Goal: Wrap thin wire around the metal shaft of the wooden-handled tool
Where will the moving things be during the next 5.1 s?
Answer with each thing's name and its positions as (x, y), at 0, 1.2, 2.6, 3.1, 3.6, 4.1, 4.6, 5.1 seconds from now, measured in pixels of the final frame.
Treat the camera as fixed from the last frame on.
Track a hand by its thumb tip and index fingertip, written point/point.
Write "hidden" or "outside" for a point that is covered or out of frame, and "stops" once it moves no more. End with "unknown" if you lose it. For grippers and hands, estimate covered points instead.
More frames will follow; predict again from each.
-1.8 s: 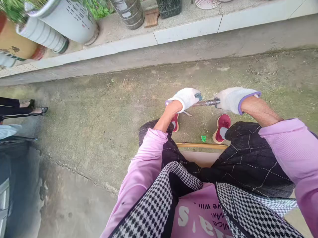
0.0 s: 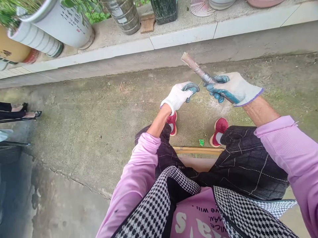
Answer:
wire-wrapped wooden tool: (205, 77) (199, 83) (201, 89) (203, 113) (203, 86) (203, 111) (205, 80) (204, 106)
left hand: (196, 90)/(198, 90) (194, 100)/(197, 103) (193, 101)/(195, 104) (186, 97)/(190, 98) (193, 104)/(195, 107) (187, 100)/(189, 103) (197, 99)/(201, 101) (188, 101)/(191, 104)
right hand: (198, 89)/(208, 88) (199, 93)/(204, 91) (202, 95)/(196, 86) (210, 119)/(199, 114) (205, 93)/(201, 86) (213, 116)/(202, 112) (203, 90)/(199, 82) (212, 110)/(208, 110)

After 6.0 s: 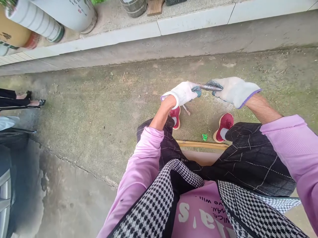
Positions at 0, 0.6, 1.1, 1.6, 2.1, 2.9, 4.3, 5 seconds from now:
wire-wrapped wooden tool: (210, 87) (213, 99) (210, 98) (211, 97) (212, 96) (210, 92) (211, 91) (216, 86)
small thin stick: (186, 109) (189, 114) (194, 125) (201, 128) (206, 126) (206, 126) (206, 102) (199, 101)
left hand: (196, 95)/(196, 99) (190, 97)/(190, 99) (185, 104)/(185, 106) (185, 107)/(187, 108) (186, 109)/(187, 110) (190, 102)/(192, 103) (191, 103)/(193, 102) (192, 102)/(196, 103)
right hand: (213, 93)/(209, 90) (222, 103)/(218, 102) (218, 102)/(213, 101) (218, 103)/(214, 100) (217, 103)/(215, 99) (217, 98)/(214, 96) (217, 98)/(215, 96) (220, 93)/(218, 89)

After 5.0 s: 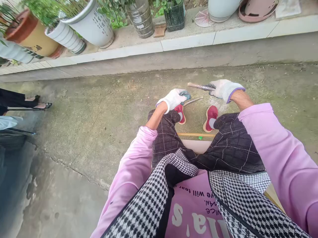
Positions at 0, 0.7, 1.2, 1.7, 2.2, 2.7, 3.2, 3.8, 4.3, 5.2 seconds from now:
wire-wrapped wooden tool: (206, 88) (204, 76) (196, 103) (199, 98) (203, 114) (201, 106) (204, 119) (204, 99) (203, 121) (194, 115)
left hand: (186, 99)/(189, 100) (192, 99)/(197, 99) (184, 94)/(188, 94) (188, 108)/(191, 108) (193, 113)/(195, 112) (192, 112)/(194, 113) (193, 118)/(195, 118) (196, 117)/(199, 117) (190, 117)/(193, 117) (190, 109)/(186, 110)
right hand: (210, 93)/(208, 91) (199, 85)/(202, 81) (201, 109)/(197, 108) (204, 105)/(202, 102) (206, 121)/(203, 118) (206, 112)/(204, 109) (211, 121)/(208, 121) (202, 107)/(203, 105) (210, 123)/(208, 123) (199, 120)/(197, 119)

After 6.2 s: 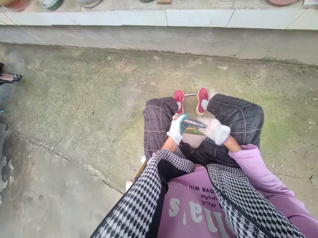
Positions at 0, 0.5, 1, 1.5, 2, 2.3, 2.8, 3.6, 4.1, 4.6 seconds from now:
wire-wrapped wooden tool: (192, 122) (192, 126) (184, 119) (182, 112) (184, 111) (188, 108) (195, 121) (196, 118) (198, 97) (197, 67)
right hand: (198, 127)/(193, 121) (200, 130)/(193, 124) (189, 129)/(185, 122) (188, 108)/(184, 108) (192, 105)/(189, 106) (201, 99)/(196, 94) (199, 124)/(200, 125) (198, 121)/(200, 119) (220, 88)/(222, 87) (206, 79)/(204, 82)

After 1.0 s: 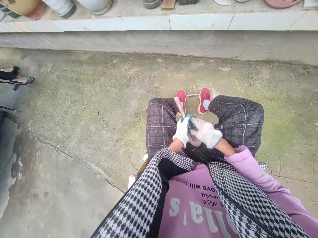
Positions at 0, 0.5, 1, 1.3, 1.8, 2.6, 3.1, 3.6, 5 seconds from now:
wire-wrapped wooden tool: (186, 119) (184, 112) (185, 111) (190, 107) (197, 121) (197, 118) (200, 97) (199, 68) (192, 72)
small thin stick: (193, 95) (193, 95) (193, 95) (193, 95) (193, 95) (193, 95) (193, 95) (193, 95) (203, 100)
left hand: (191, 114)/(189, 116) (195, 109)/(189, 113) (188, 101)/(192, 109) (199, 111)/(193, 112) (189, 125)/(191, 122) (192, 121)/(191, 121) (194, 103)/(194, 100) (206, 68)/(204, 75) (199, 82)/(192, 81)
right hand: (191, 128)/(187, 121) (190, 108)/(186, 108) (193, 105)/(191, 106) (203, 99)/(198, 94) (201, 123)/(202, 125) (200, 120)/(202, 119) (222, 88)/(223, 87) (207, 79)/(206, 83) (206, 88)/(202, 93)

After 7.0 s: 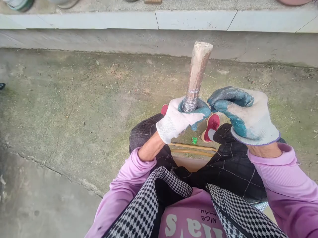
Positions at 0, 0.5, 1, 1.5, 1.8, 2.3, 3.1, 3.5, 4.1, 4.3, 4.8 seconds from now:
wire-wrapped wooden tool: (191, 99) (200, 104) (200, 103) (199, 102) (193, 99) (187, 95) (188, 93) (183, 92) (166, 127) (170, 151) (182, 167)
thin wire: (207, 76) (220, 80) (217, 83) (217, 79) (211, 73) (203, 101) (203, 72) (203, 95) (192, 121) (182, 139) (200, 167)
left hand: (213, 109)/(201, 112) (224, 118)/(207, 118) (219, 117)/(205, 115) (217, 116)/(204, 115) (216, 112)/(202, 113) (216, 103)/(200, 107) (208, 95)/(195, 101) (197, 85)/(199, 92) (182, 123)/(172, 122) (173, 139)/(166, 137) (179, 155)/(174, 150)
right hand: (213, 104)/(214, 104) (213, 95)/(211, 87) (218, 96)/(215, 92) (213, 102)/(218, 106) (211, 102)/(215, 104) (214, 106)/(204, 107) (206, 109)/(205, 109) (201, 103)/(207, 106) (202, 122)/(207, 123) (195, 137)/(204, 135) (215, 167)/(217, 158)

